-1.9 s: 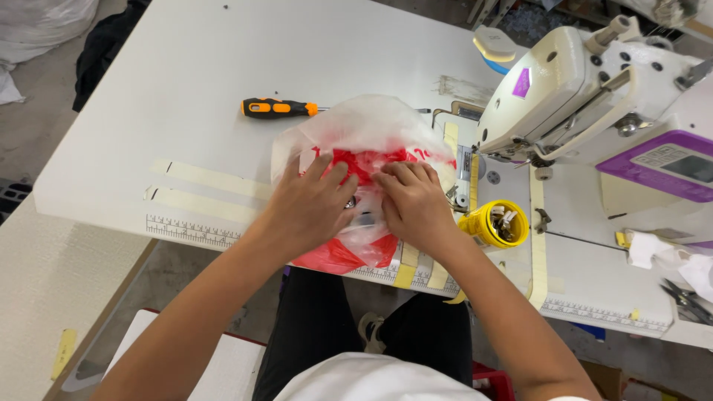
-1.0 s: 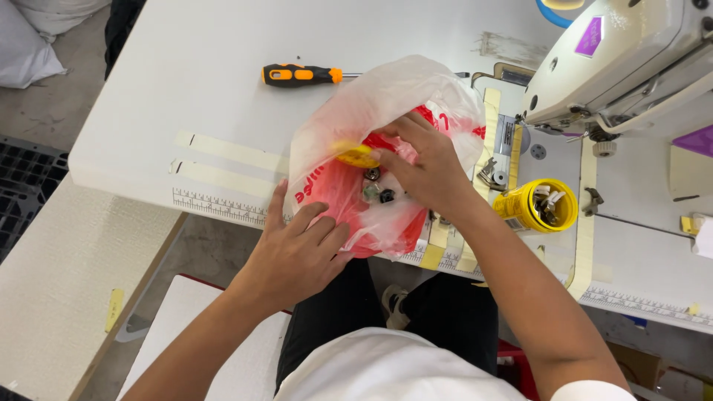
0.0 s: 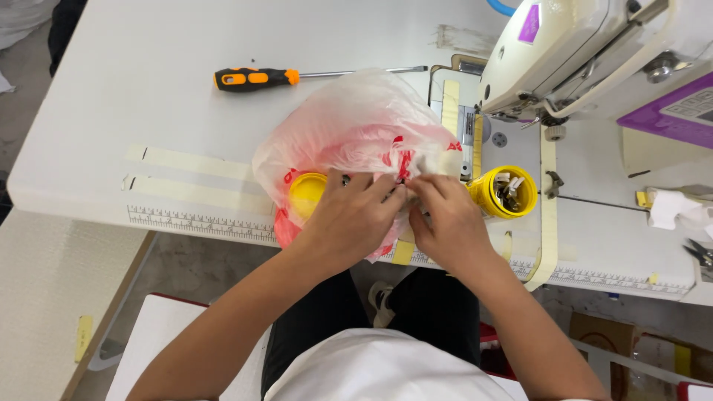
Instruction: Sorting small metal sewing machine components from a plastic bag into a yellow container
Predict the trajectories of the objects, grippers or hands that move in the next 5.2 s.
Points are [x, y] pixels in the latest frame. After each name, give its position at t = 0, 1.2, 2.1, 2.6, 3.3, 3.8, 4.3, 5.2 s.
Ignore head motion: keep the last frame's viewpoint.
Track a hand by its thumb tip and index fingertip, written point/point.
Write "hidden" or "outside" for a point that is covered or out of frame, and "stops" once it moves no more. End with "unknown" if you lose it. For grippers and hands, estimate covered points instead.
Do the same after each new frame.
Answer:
white and red plastic bag: [354, 162] [357, 152] [357, 152] [357, 152] [357, 152] [357, 152] [357, 152] [332, 147]
round yellow lid: [311, 195] [311, 195] [311, 195] [311, 195] [311, 195] [311, 195] [311, 195] [319, 182]
metal bobbin case: [345, 179] [345, 171] [347, 155] [338, 164] [508, 191] hidden hidden hidden
bunch of dark bobbin cases: hidden [396, 187] [362, 195] [357, 201] [535, 182] [532, 188] [528, 194] [509, 181]
left hand: [390, 203]/[396, 194] [343, 184]/[341, 169] [333, 143]/[357, 147] [326, 155]/[348, 155] [502, 196]/[514, 182] [519, 182]/[529, 180] [508, 188]/[539, 181] [339, 144]/[341, 127]
right hand: [410, 205]/[406, 184] [389, 197]/[390, 175] [361, 208]/[363, 187] [357, 210]/[360, 192] [519, 191]/[532, 169] [570, 197]/[582, 178] [569, 198]/[576, 183] [505, 190]/[507, 163]

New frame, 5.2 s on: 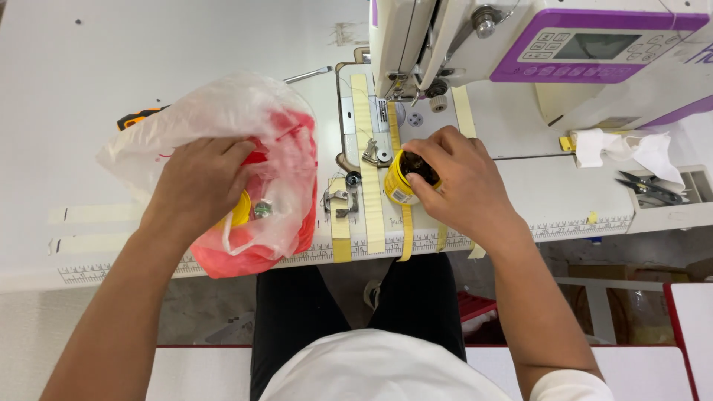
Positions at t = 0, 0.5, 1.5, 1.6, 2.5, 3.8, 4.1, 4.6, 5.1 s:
round yellow lid: [237, 207] [218, 202] stops
bunch of dark bobbin cases: [416, 165] [423, 163] [484, 181] [491, 185] [507, 202] hidden hidden hidden hidden
round silver bobbin case: [353, 179] hidden hidden hidden [269, 148] [273, 176] [278, 166] [266, 153] [301, 179]
left hand: [250, 166]/[248, 149] [362, 180]/[360, 178] [351, 187]/[359, 178] [351, 186]/[361, 174] [260, 159]/[266, 133] [261, 176]/[275, 158] [264, 167]/[272, 150] [251, 155]/[255, 143] [303, 187]/[302, 166]
right hand: [414, 174]/[407, 148] [423, 173]/[420, 148] [507, 177]/[483, 153] [509, 178]/[490, 157] [508, 196]/[515, 183] [324, 260]/[302, 235] [457, 205]/[482, 180] [438, 199]/[459, 172] [407, 243]/[430, 208]

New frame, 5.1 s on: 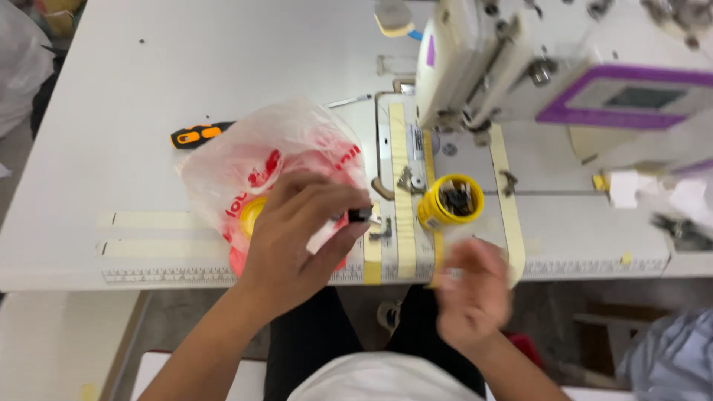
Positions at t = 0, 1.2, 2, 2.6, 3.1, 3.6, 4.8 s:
round silver bobbin case: [359, 214] [402, 154] stops
round silver bobbin case: [338, 217] [338, 217] [337, 214] [365, 214] [312, 202] hidden hidden
metal presser feet: [381, 227] [381, 227] [372, 233] [374, 232] [405, 234] [437, 235] [494, 193]
left hand: [363, 222]/[364, 203] [401, 151]/[410, 138] [341, 218]/[336, 208] [361, 224]/[366, 203] [312, 212]/[310, 193] [319, 223]/[320, 194] [429, 191]/[428, 190]
right hand: [447, 278]/[473, 246] [428, 256]/[421, 247] [385, 241]/[372, 223] [387, 239]/[388, 229] [421, 244]/[419, 233] [444, 247]/[439, 231] [496, 198]/[485, 185]

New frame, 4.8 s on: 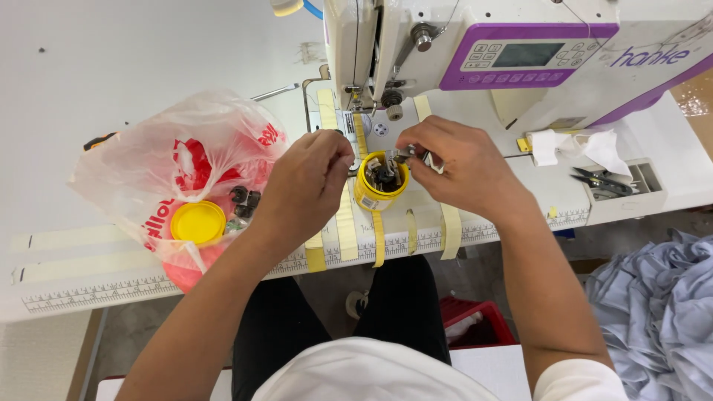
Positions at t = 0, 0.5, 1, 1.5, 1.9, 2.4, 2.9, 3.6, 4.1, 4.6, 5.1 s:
white and red plastic bag: [189, 184] [189, 184] [189, 184] [189, 184] [189, 184] [189, 184] [189, 184] [189, 184] [189, 184] [208, 190] [211, 192]
bunch of dark bobbin cases: [244, 202] [244, 202] [244, 202] [244, 202] [244, 202] [244, 202] [246, 210] [264, 194] [245, 194] [279, 203] [275, 206]
metal presser feet: [414, 155] [398, 158] [413, 160] [378, 166] [381, 172] stops
small clear packet of parts: [235, 226] [235, 226] [235, 226] [235, 226] [235, 226] [235, 226] [235, 226] [205, 227] [214, 220] hidden hidden
left hand: [349, 157]/[348, 157] [339, 183]/[333, 187] [285, 143]/[285, 138] [192, 101]/[200, 104] [305, 151]/[303, 142] [195, 214]/[198, 203] [214, 242]/[223, 230] [201, 235]/[207, 223] [213, 233]/[213, 214] [185, 167]/[189, 150] [213, 175]/[244, 138]
right hand: [412, 157]/[398, 145] [402, 157]/[394, 148] [414, 162]/[403, 154] [387, 172]/[367, 157] [400, 161]/[386, 144] [244, 219]/[215, 219] [250, 223]/[224, 194] [257, 199]/[248, 191] [247, 200]/[233, 187] [277, 208]/[263, 192] [277, 212]/[263, 197]

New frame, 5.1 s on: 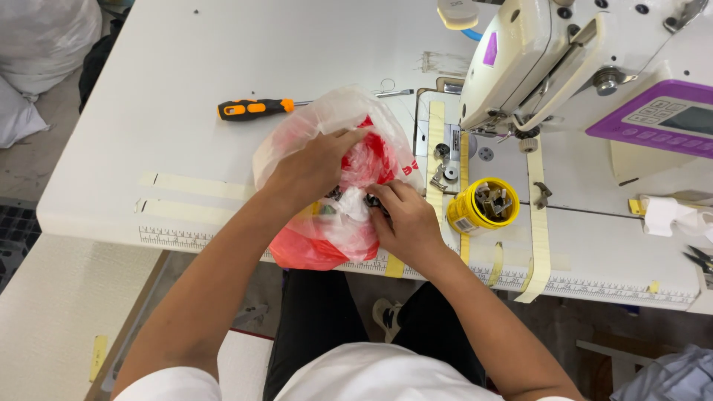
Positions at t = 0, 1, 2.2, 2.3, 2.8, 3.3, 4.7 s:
white and red plastic bag: [334, 176] [336, 168] [316, 165] [316, 165] [316, 165] [316, 165] [330, 176]
bunch of dark bobbin cases: [374, 202] hidden [514, 193] [508, 196] [508, 198] [493, 194] [493, 194]
small clear packet of parts: hidden [335, 193] [496, 191] [498, 190] [494, 187] [486, 182] [494, 202]
left hand: [334, 160]/[369, 132] [323, 200]/[334, 184] [494, 198]/[517, 178] [494, 198]/[517, 181] [492, 199]/[507, 179] [490, 195]/[508, 166] [308, 215]/[315, 191]
right hand: [375, 208]/[368, 190] [373, 222]/[362, 208] [509, 200]/[518, 177] [507, 206]/[514, 181] [521, 202]/[528, 187] [517, 204]/[530, 183] [336, 136]/[351, 138]

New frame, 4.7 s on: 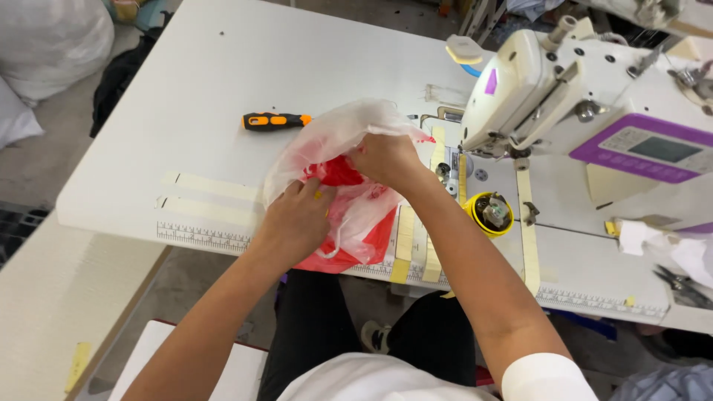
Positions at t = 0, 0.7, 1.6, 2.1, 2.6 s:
white and red plastic bag: [345, 184] [346, 174] [352, 198] [352, 192] [364, 180]
round yellow lid: hidden hidden [324, 195] [312, 210] hidden
left hand: [321, 220]/[328, 198] [319, 220]/[324, 206] [343, 213]/[341, 199] [308, 286]/[304, 289] [374, 174]/[374, 168]
right hand: [352, 149]/[363, 153] [342, 161]/[362, 165] [382, 273]/[383, 270] [354, 248]/[344, 215] [395, 228]/[397, 212]

